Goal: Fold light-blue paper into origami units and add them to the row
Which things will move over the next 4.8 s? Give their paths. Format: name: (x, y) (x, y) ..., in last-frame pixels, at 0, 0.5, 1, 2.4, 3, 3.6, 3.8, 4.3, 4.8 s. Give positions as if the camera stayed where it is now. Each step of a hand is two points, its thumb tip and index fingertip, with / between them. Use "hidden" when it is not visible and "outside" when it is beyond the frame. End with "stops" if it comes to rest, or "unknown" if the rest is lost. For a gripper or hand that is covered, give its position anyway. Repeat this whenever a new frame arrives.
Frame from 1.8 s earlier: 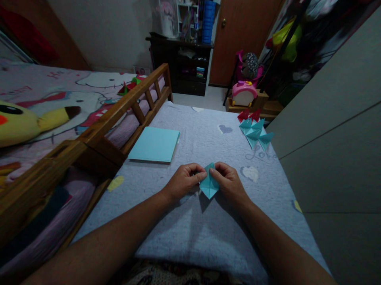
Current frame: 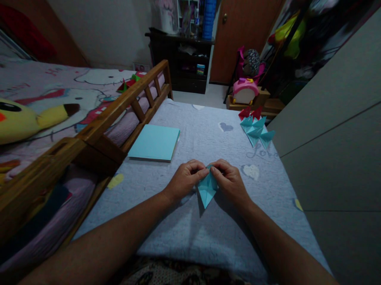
left hand: (209, 170)/(208, 176) (210, 171)/(208, 179) (207, 170)/(205, 163) (210, 169)/(207, 172) (209, 172)/(205, 170) (208, 168)/(206, 163) (207, 171)/(203, 159) (211, 180)/(206, 170) (211, 184)/(208, 175)
right hand: (211, 168)/(207, 173) (212, 168)/(210, 172) (211, 170)/(209, 177) (206, 173)/(209, 180) (207, 172)/(206, 179) (207, 170)/(208, 179) (211, 167)/(212, 174) (213, 165)/(215, 170) (212, 168)/(211, 173)

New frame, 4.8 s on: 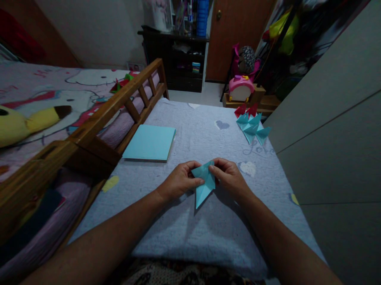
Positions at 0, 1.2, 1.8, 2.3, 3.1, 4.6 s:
left hand: (207, 183)/(204, 173) (206, 186)/(205, 177) (208, 186)/(206, 176) (208, 183)/(205, 176) (210, 173)/(204, 180) (209, 170)/(205, 179)

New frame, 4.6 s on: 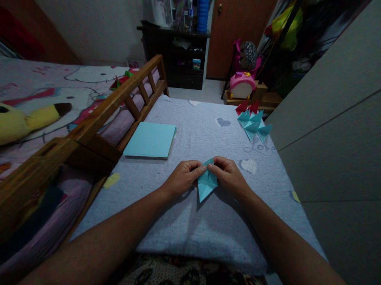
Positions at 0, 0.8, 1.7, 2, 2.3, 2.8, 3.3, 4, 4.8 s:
right hand: (207, 166)/(210, 172) (207, 167)/(209, 172) (207, 167)/(208, 173) (206, 166)/(210, 174) (207, 165)/(212, 175) (207, 166)/(210, 173) (207, 166)/(209, 173) (212, 157)/(217, 175) (207, 165)/(211, 172)

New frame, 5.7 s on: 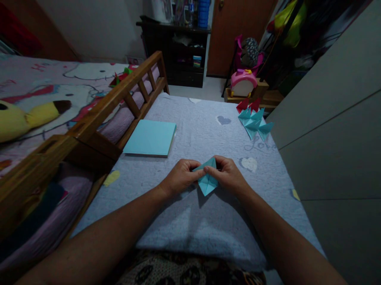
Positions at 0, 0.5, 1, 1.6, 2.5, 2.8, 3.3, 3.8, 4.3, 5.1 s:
folded light-blue origami paper: (207, 177) (207, 178) (208, 179) (207, 174) (212, 167) (212, 168) (208, 163) (212, 164) (213, 167) (213, 170)
left hand: (210, 171)/(202, 179) (210, 173)/(202, 180) (209, 173)/(202, 180) (209, 173)/(205, 175) (205, 174)/(204, 174) (205, 173)/(203, 175) (204, 169)/(198, 154) (211, 173)/(205, 176) (208, 173)/(205, 179) (207, 174)/(203, 181)
right hand: (204, 168)/(212, 173) (210, 162)/(216, 173) (208, 161)/(215, 173) (206, 166)/(210, 172) (212, 160)/(214, 166) (211, 160)/(212, 166) (203, 169)/(203, 166) (204, 168)/(205, 167) (211, 163)/(214, 167) (224, 152)/(221, 154)

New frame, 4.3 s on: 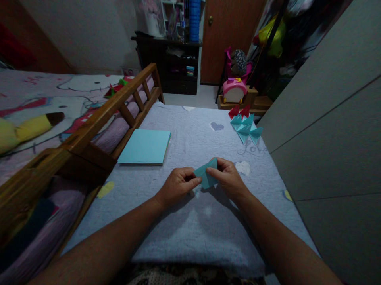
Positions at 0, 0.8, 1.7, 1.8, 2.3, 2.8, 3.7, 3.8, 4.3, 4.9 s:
folded light-blue origami paper: (207, 173) (207, 176) (198, 163) (197, 161) (194, 162) (194, 162) (194, 161) (193, 161) (197, 161) (198, 163)
left hand: (202, 180)/(200, 185) (201, 180)/(198, 187) (205, 179)/(204, 163) (201, 170)/(201, 164) (198, 166)/(196, 163) (198, 170)/(194, 157) (196, 168)/(195, 162) (197, 169)/(196, 163) (192, 169)/(192, 160) (190, 171)/(191, 158)
right hand: (205, 170)/(208, 172) (216, 158)/(214, 160) (199, 174)/(200, 168) (200, 174)/(199, 169) (206, 168)/(204, 164) (206, 171)/(200, 163) (207, 169)/(201, 166) (207, 169)/(201, 166) (213, 173)/(201, 170) (212, 174)/(200, 172)

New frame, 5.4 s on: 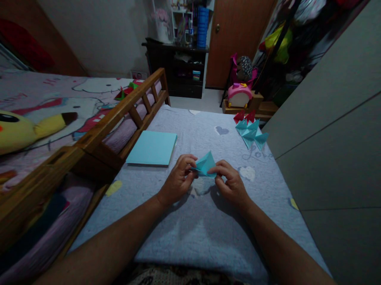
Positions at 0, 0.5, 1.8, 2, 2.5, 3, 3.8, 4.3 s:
folded light-blue origami paper: (205, 165) (205, 173) (203, 169) (204, 168) (204, 170) (203, 173) (203, 180) (203, 179)
left hand: (195, 173)/(197, 169) (197, 176)/(206, 176) (195, 175)/(202, 175) (197, 175)/(202, 174) (198, 176)/(203, 176) stops
right hand: (217, 177)/(206, 175) (215, 177)/(206, 169) (212, 175)/(210, 172) (212, 175)/(210, 170) (212, 176)/(211, 172) (211, 176)/(210, 172) (206, 177)/(208, 172) (206, 177)/(208, 173)

